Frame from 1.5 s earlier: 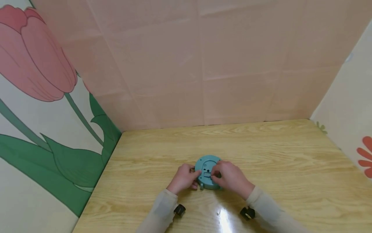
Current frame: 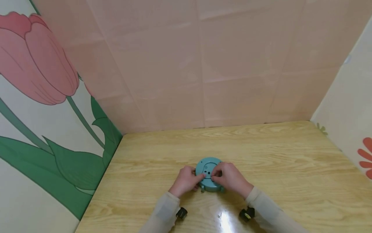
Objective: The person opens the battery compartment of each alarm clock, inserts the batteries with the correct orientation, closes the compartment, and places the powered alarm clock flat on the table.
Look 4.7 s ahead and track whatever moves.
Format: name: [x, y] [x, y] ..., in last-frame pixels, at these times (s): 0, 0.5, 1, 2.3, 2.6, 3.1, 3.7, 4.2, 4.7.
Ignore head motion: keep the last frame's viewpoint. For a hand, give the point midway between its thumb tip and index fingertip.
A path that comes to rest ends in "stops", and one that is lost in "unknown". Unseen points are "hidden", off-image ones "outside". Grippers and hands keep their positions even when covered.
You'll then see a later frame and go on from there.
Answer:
teal alarm clock: [209, 174] [210, 175] [210, 175] [211, 175] [210, 174] [210, 173] [211, 173] [210, 168] [212, 166]
left hand: [210, 177] [210, 178] [209, 178] [209, 172] [208, 170] [205, 166] [209, 172] [212, 168] [216, 160]
right hand: [219, 178] [218, 179] [218, 179] [223, 169] [223, 169] [229, 166] [229, 167] [229, 162] [224, 158]

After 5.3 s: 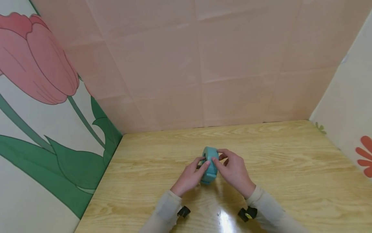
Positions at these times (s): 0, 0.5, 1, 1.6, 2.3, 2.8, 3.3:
left hand: [214, 159] [213, 159] [213, 153] [211, 156] [209, 156] stops
right hand: [221, 155] [219, 157] [220, 158] [225, 163] [224, 160] [227, 158] [228, 155]

